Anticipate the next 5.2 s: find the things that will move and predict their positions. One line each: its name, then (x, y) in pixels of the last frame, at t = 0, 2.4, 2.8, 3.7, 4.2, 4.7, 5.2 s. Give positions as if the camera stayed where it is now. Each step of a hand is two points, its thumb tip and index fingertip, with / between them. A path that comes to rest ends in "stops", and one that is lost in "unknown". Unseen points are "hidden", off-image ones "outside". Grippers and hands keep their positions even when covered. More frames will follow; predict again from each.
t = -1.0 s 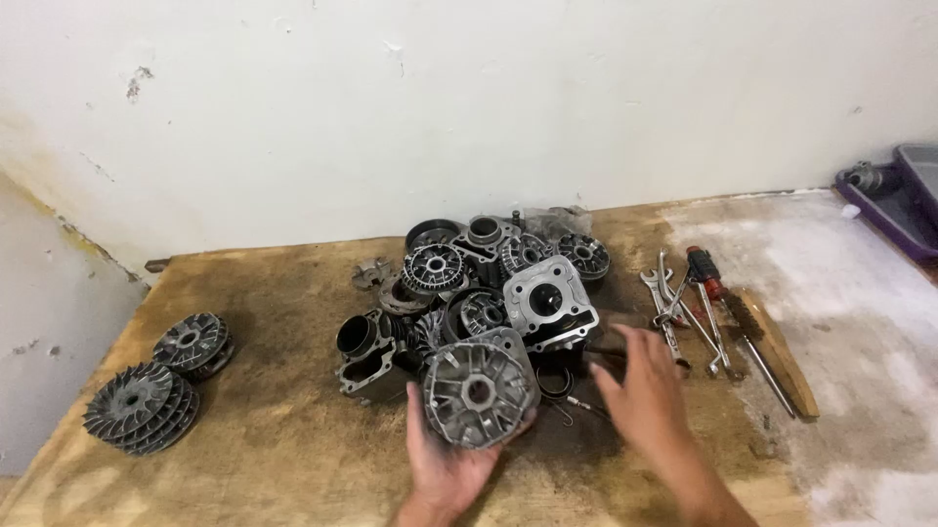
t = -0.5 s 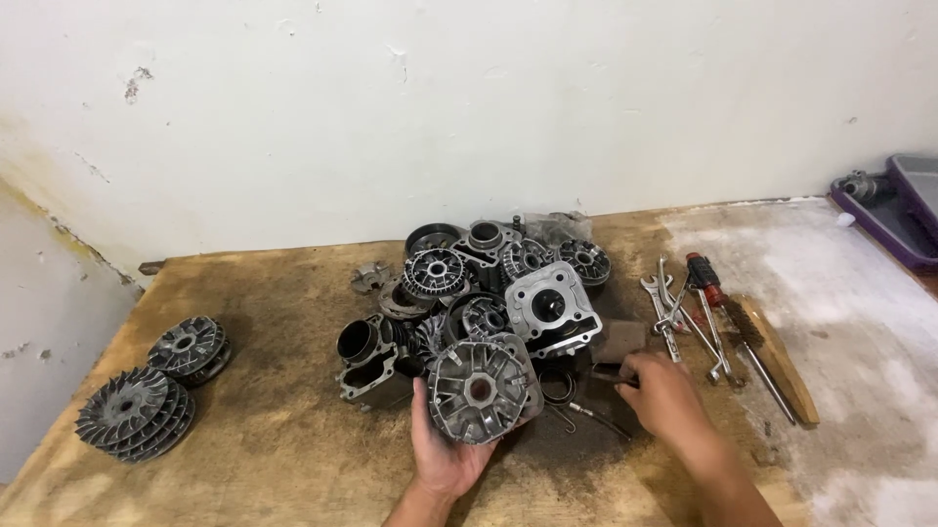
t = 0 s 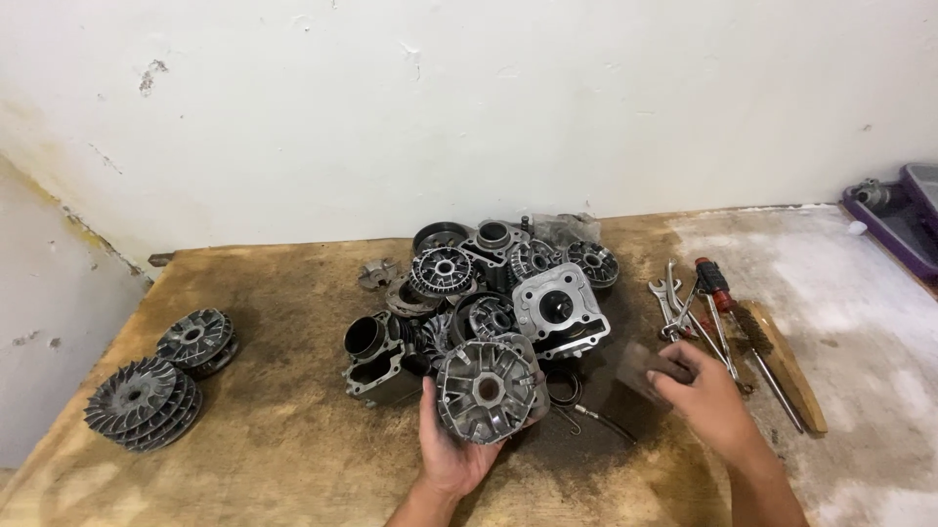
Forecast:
round ribbed metal variator pulley: (487, 391) (514, 414) stops
roll of sandpaper: (651, 372) (609, 347) (605, 350) (617, 354) (610, 352) (625, 354) (609, 353)
left hand: (429, 378)/(492, 346) (509, 524)/(523, 451) (499, 423)/(514, 341) (502, 440)/(524, 372) (510, 432)/(535, 379) (516, 439)/(521, 367) (509, 435)/(517, 368)
right hand: (655, 380)/(653, 371) (529, 406)/(513, 382) (526, 408)/(508, 383) (538, 402)/(517, 371) (533, 411)/(511, 382) (538, 399)/(523, 367) (531, 417)/(508, 392)

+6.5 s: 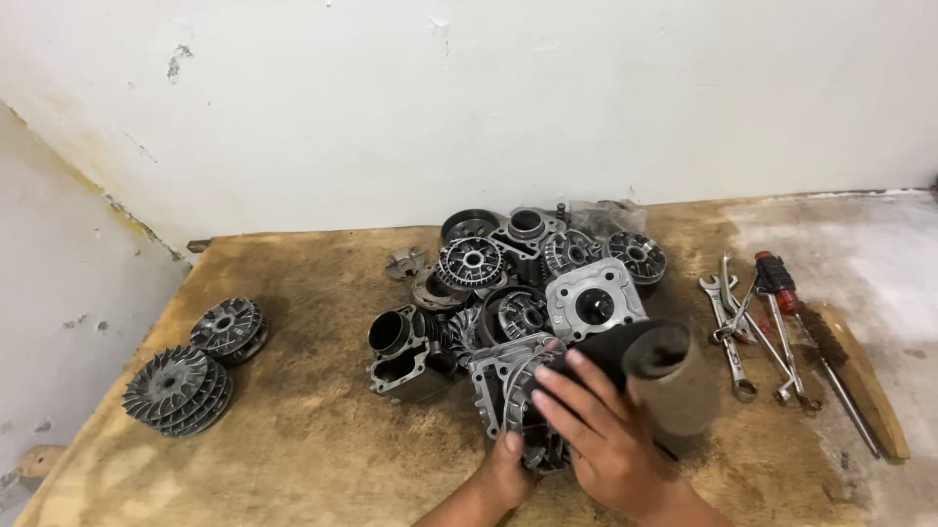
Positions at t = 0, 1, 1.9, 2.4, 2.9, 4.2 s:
roll of sandpaper: (663, 376) (661, 383) (650, 380) (646, 374) (652, 382) (649, 395)
left hand: (519, 431)/(554, 366) (535, 442)/(552, 352) unknown

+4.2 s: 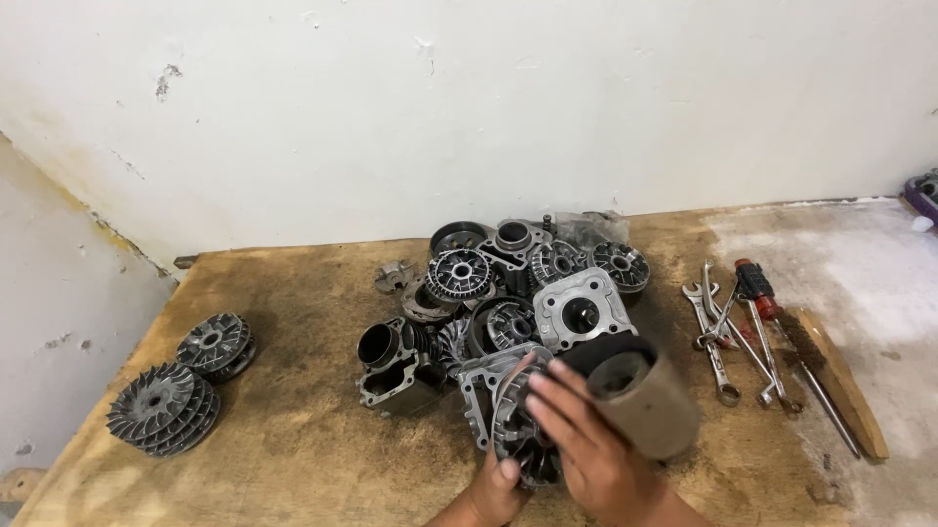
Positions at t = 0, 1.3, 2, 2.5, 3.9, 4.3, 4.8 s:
round ribbed metal variator pulley: (526, 430) (527, 423) (527, 424) (527, 423) (524, 420) (515, 414) (518, 404)
roll of sandpaper: (636, 395) (627, 404) (636, 399) (648, 385) (644, 380) (628, 368) (633, 366)
left hand: (517, 461)/(546, 399) (543, 466)/(535, 371) (544, 468)/(526, 373) (539, 467)/(530, 375) (517, 454)/(527, 380) (473, 439)/(512, 387) (479, 420)/(521, 377)
right hand: (543, 428)/(528, 403) (545, 440)/(526, 412) (548, 429)/(530, 406) (549, 423)/(534, 394) (558, 401)/(544, 379) (554, 414)/(529, 390) (562, 382)/(542, 368)

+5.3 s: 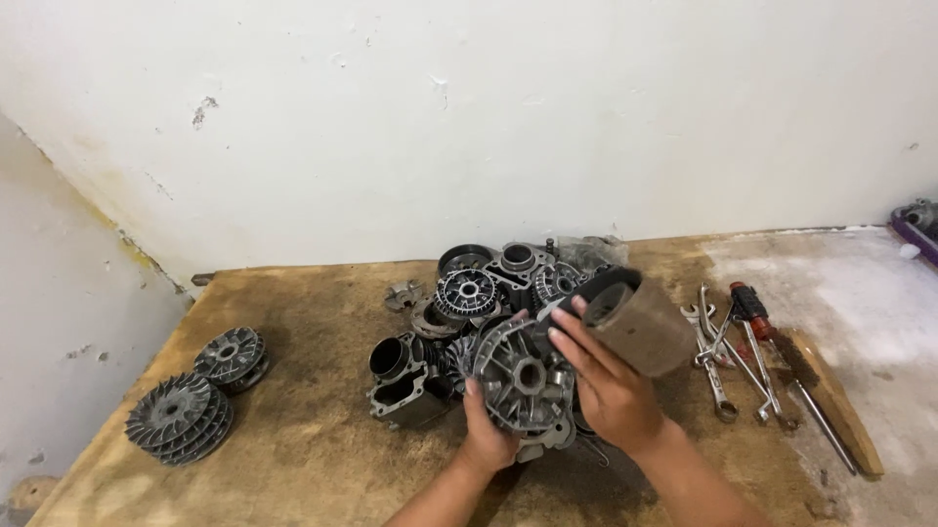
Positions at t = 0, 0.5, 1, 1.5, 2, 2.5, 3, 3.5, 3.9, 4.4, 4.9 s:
round ribbed metal variator pulley: (525, 378) (526, 387) (523, 390) (531, 394) (528, 396) (527, 393) (526, 397) (513, 384) (516, 383) (514, 385) (507, 375)
roll of sandpaper: (635, 321) (636, 348) (613, 368) (641, 359) (643, 359) (628, 370) (646, 365) (628, 368) (638, 357) (642, 357) (633, 372)
left hand: (472, 378)/(519, 338) (472, 388)/(519, 359) (472, 392)/(519, 366) (484, 396)/(529, 369) (478, 394)/(523, 368) (473, 392)/(520, 367) (475, 393)/(521, 363) (450, 373)/(513, 351) (456, 364)/(518, 342) (454, 365)/(519, 344) (443, 363)/(510, 341)
right hand: (573, 346)/(551, 331) (567, 377)/(546, 360) (558, 395)/(537, 378) (570, 393)/(550, 366) (569, 397)/(550, 369) (565, 398)/(546, 375) (569, 399)/(552, 368) (572, 399)/(548, 382) (576, 397)/(555, 375) (574, 399)/(557, 380) (576, 413)/(548, 398)

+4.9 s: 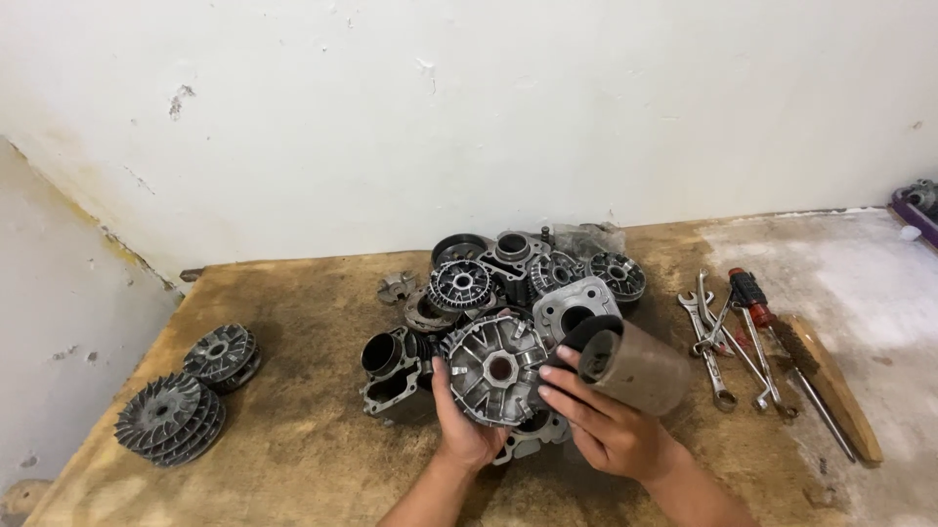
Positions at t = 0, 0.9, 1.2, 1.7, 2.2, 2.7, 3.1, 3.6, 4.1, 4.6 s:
round ribbed metal variator pulley: (500, 369) (492, 363) (496, 365) (496, 366) (494, 368) (503, 376) (508, 378) (511, 384) (515, 396) (519, 400)
roll of sandpaper: (627, 365) (614, 371) (619, 370) (604, 385) (598, 388) (588, 404) (592, 401) (603, 403) (595, 405) (600, 389)
left hand: (433, 359)/(502, 334) (436, 364)/(488, 328) (448, 368)/(486, 325) (438, 371)/(488, 330) (447, 372)/(477, 322) (452, 377)/(479, 318) (458, 385)/(493, 336) (469, 391)/(491, 325) (472, 396)/(520, 352) (476, 393)/(533, 346)
right hand: (570, 407)/(541, 393) (547, 404)/(533, 397) (547, 410)/(531, 393) (534, 427)/(520, 417) (529, 430)/(515, 422) (522, 448)/(509, 443) (530, 449)/(511, 444) (523, 448)/(512, 446) (530, 452)/(515, 447) (529, 442)/(515, 441)

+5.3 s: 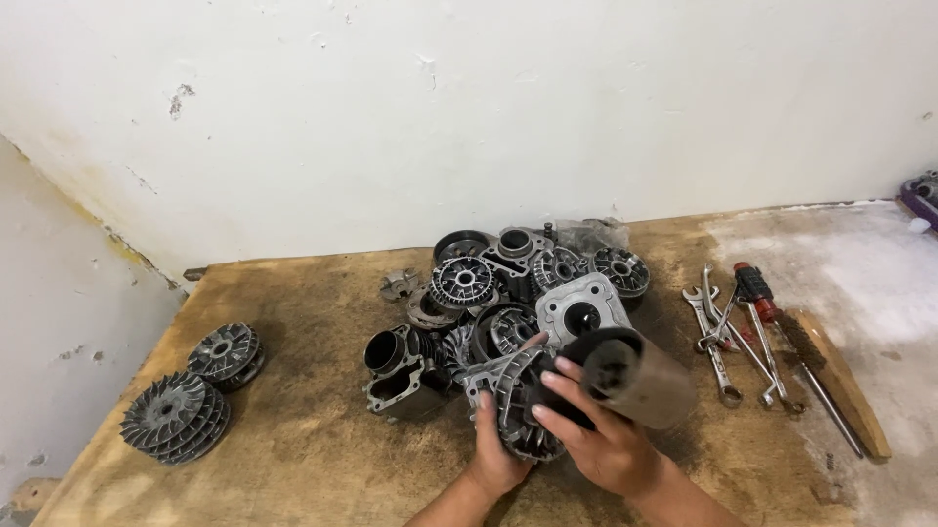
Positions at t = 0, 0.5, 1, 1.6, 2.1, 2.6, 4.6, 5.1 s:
round ribbed metal variator pulley: (532, 405) (541, 410) (541, 412) (546, 407) (547, 425) (548, 424) (558, 423) (547, 406)
roll of sandpaper: (629, 379) (621, 367) (620, 370) (621, 361) (618, 365) (626, 378) (641, 387) (629, 371)
left hand: (491, 392)/(542, 338) (498, 396)/(555, 381) (498, 395)/(551, 379) (507, 395)/(555, 372) (511, 400)/(557, 374) (529, 395)/(556, 375) (524, 416)/(568, 372) (506, 382)/(559, 369)
right hand: (547, 423)/(534, 418) (540, 417)/(526, 410) (550, 416)/(526, 400) (554, 408)/(529, 393) (547, 427)/(529, 410) (556, 433)/(535, 413) (569, 438)/(548, 427) (551, 418)/(525, 408)

